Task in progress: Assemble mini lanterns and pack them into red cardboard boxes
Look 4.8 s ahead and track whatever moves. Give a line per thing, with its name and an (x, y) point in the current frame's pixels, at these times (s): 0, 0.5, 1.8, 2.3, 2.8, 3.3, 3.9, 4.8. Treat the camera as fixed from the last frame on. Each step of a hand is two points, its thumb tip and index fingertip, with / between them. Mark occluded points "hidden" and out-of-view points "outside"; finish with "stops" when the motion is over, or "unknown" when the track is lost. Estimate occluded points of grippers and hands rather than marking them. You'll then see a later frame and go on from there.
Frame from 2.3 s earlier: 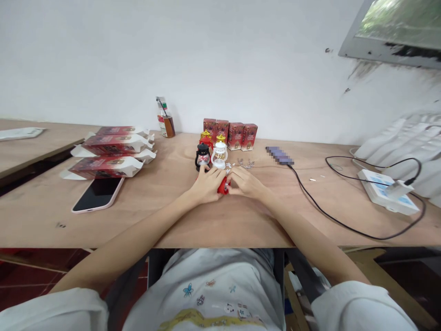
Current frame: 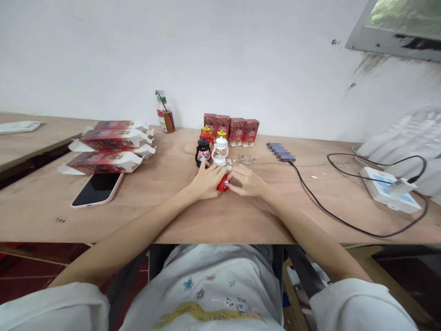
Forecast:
red mini lantern: (220, 182) (221, 182) (218, 176) (216, 174) (215, 172) (213, 172) (214, 172) (215, 169)
left hand: (222, 186)/(224, 179) (223, 187)/(224, 179) (219, 183)/(221, 171) (220, 181)/(221, 171) (219, 178)/(219, 167) (215, 178)/(221, 168) (216, 178)/(222, 168) (221, 175)/(224, 161)
right hand: (228, 184)/(229, 184) (229, 184)/(231, 184) (235, 158)/(232, 156) (226, 173)/(223, 175) (225, 172)/(225, 175) (222, 174)/(226, 178) (223, 172)/(226, 177) (229, 170)/(228, 172)

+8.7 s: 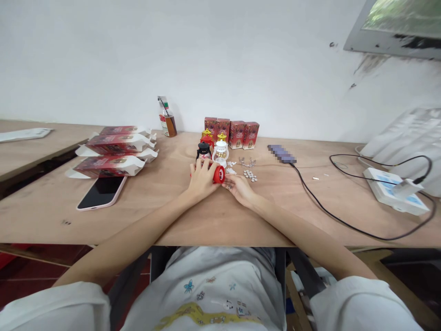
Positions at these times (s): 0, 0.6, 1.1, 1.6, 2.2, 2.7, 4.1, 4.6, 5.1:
red mini lantern: (216, 173) (215, 171) (215, 167) (205, 162) (195, 159) (201, 160) (206, 172) stops
red cardboard box: (251, 135) (251, 135) (251, 135) (251, 135) (251, 135) (251, 135) (268, 122) (227, 161) (222, 160)
left hand: (219, 181)/(218, 167) (223, 174)/(228, 173) (222, 172)/(220, 158) (210, 167)/(218, 160) (208, 169)/(217, 166) (213, 174)/(223, 167) (223, 175)/(228, 159) (217, 162)/(212, 152) (210, 158)/(210, 155)
right hand: (224, 175)/(226, 175) (226, 178)/(223, 181) (247, 162)/(249, 166) (257, 160)/(255, 161) (258, 158)/(255, 161) (258, 158)/(254, 161) (269, 130)/(286, 121) (249, 162)/(244, 152) (262, 154)/(256, 146)

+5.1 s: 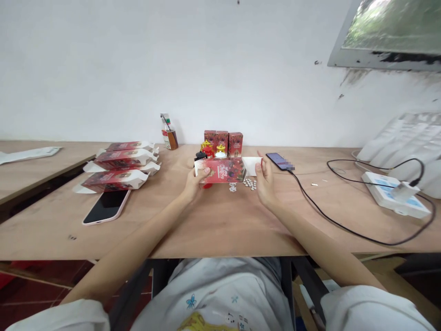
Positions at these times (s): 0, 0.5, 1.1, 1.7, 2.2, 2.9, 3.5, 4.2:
red cardboard box: (222, 171) (218, 165) (223, 172) (225, 172) (226, 170) (223, 169) (231, 180) (238, 172)
left hand: (211, 169)/(210, 167) (203, 163)/(207, 162) (214, 171)/(211, 165) (216, 173)/(212, 164) (218, 174)/(211, 164) (222, 183)/(208, 154) (233, 199)/(227, 163) (221, 190)/(223, 167)
right hand: (259, 163)/(253, 156) (253, 167)/(252, 177) (249, 169)/(249, 175) (246, 173)/(244, 174) (253, 165)/(252, 165) (283, 157)/(283, 157) (242, 183)/(238, 166) (244, 182)/(235, 168)

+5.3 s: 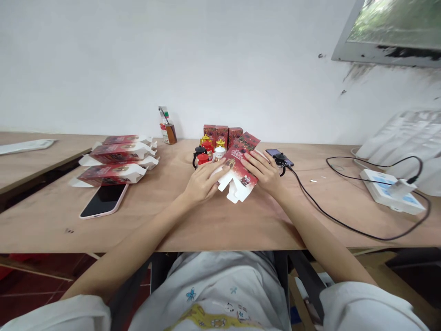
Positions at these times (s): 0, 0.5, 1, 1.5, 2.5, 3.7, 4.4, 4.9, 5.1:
red cardboard box: (239, 166) (242, 166) (101, 127) (108, 167) (107, 160) stops
black mini lantern: (279, 164) (279, 164) (279, 164) (279, 164) (235, 173) (221, 183) (212, 176) (215, 175) (217, 176)
left hand: (216, 180)/(231, 168) (221, 184)/(233, 174) (112, 159)/(121, 150) (122, 180)/(132, 171) (233, 190)/(228, 173) (211, 175)/(213, 178) (201, 169)/(203, 170) (207, 172)/(205, 169) (208, 174)/(207, 169)
right hand: (251, 170)/(241, 161) (252, 171)/(242, 165) (257, 165)/(251, 155) (273, 158)/(277, 148) (242, 171)/(244, 158) (239, 190)/(232, 185) (247, 168)/(246, 172) (288, 157)/(287, 160) (274, 158)/(273, 160)

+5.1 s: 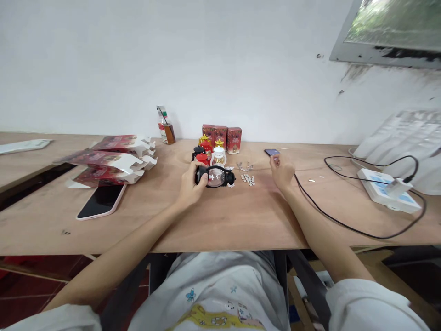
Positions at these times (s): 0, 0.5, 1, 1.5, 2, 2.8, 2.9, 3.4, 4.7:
black mini lantern: (215, 177) (214, 180) (216, 184) (217, 186) (216, 182) stops
left hand: (206, 174)/(206, 169) (223, 187)/(215, 172) (224, 190)/(219, 174) (222, 191)/(220, 176) (221, 189)/(218, 175) stops
right hand: (272, 158)/(271, 160) (254, 169)/(250, 168) (232, 177)/(231, 177) (224, 184)/(224, 187) (236, 171)/(236, 173) (227, 175)/(226, 175) (220, 181)/(219, 181) (217, 184)/(214, 183) (218, 185)/(216, 186)

